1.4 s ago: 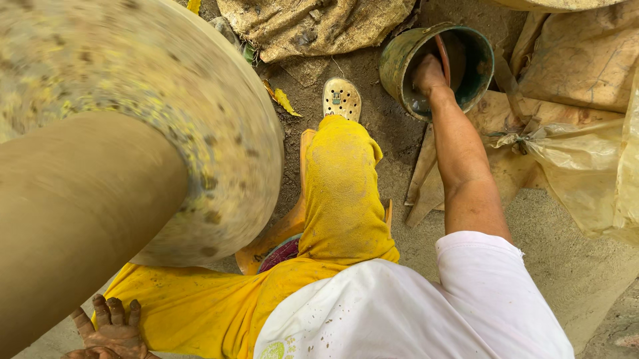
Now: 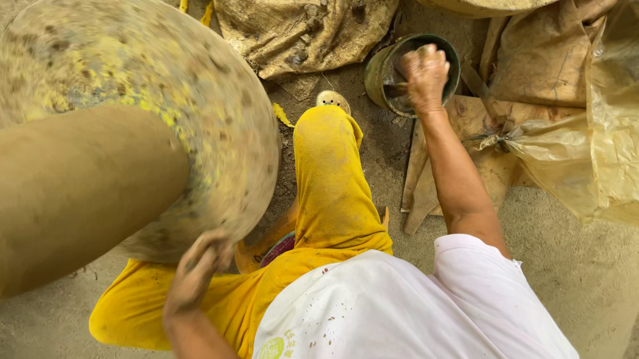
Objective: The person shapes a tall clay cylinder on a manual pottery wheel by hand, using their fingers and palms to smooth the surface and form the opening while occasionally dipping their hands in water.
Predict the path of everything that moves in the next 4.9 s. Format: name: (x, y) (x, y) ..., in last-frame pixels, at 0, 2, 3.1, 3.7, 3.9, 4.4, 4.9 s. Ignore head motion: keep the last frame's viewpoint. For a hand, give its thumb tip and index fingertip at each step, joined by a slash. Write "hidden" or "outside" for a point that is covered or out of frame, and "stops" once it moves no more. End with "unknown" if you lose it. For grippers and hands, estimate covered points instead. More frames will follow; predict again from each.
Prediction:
round speckled pottery wheel: (135, 135) (114, 178) (186, 94) (194, 94) (206, 92) (200, 87) (194, 89)
tall clay cylinder: (80, 194) (2, 223) (126, 43) (148, 38) (160, 35) (158, 38) (162, 43)
reddish flat shaping stick: (401, 66) hidden hidden outside (8, 47) hidden hidden
right hand: (410, 58)/(416, 60) (414, 22)/outside (59, 43)/(54, 11) (10, 33)/outside outside outside outside

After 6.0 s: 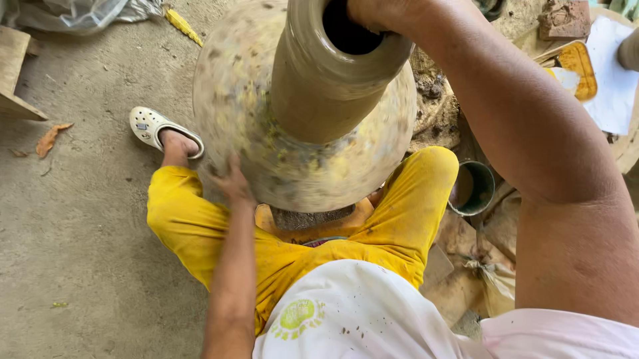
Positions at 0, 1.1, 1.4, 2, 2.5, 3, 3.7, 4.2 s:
round speckled pottery wheel: (305, 105) (316, 112) (317, 115) (320, 110) (317, 112) (317, 118) (320, 112) (317, 112)
tall clay cylinder: (334, 68) (343, 77) (345, 75) (347, 73) (348, 79) (349, 77) (342, 74) (348, 74)
left hand: (240, 158)/(213, 172) (349, 233)/(333, 221) (351, 236)/(335, 224) (349, 236)/(335, 226) (263, 131)/(255, 119) (255, 161)/(224, 168) (348, 225)/(327, 221) (347, 227)/(325, 223)
right hand: (373, 31)/(376, 26) (375, 32)/(379, 28) (374, 31)/(378, 28) (376, 32)/(380, 29) (378, 30)/(382, 28) (373, 27)/(378, 26) (373, 24)/(362, 12) (379, 21)/(375, 18)

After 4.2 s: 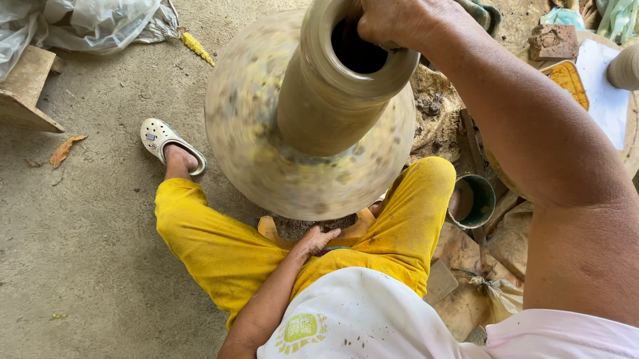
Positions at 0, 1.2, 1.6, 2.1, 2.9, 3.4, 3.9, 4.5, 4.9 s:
left hand: (341, 231)/(319, 227) (278, 157)/(271, 147) (279, 195)/(260, 207) (342, 234)/(325, 229) (340, 234)/(320, 228) (340, 233)/(321, 228) (291, 176)/(289, 161) (267, 186)/(233, 203) (221, 141)/(198, 157)
right hand: (369, 27)/(365, 25) (365, 34)/(360, 21) (364, 32)/(359, 15) (366, 22)/(364, 10) (374, 20)/(373, 3) (371, 14)/(370, 6) (369, 17)/(370, 6) (370, 19)/(370, 8) (368, 12)/(367, 5)

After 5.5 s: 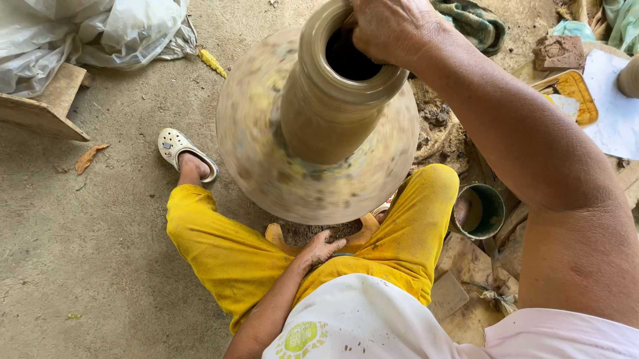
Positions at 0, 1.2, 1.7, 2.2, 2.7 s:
left hand: (345, 242)/(329, 231) (345, 244)/(334, 231) (241, 130)/(214, 122) (353, 247)/(348, 239) (351, 245)/(338, 233)
right hand: (364, 30)/(367, 21) (361, 24)/(364, 15) (363, 25)/(366, 16) (357, 20)/(361, 19) (359, 24)/(357, 9)

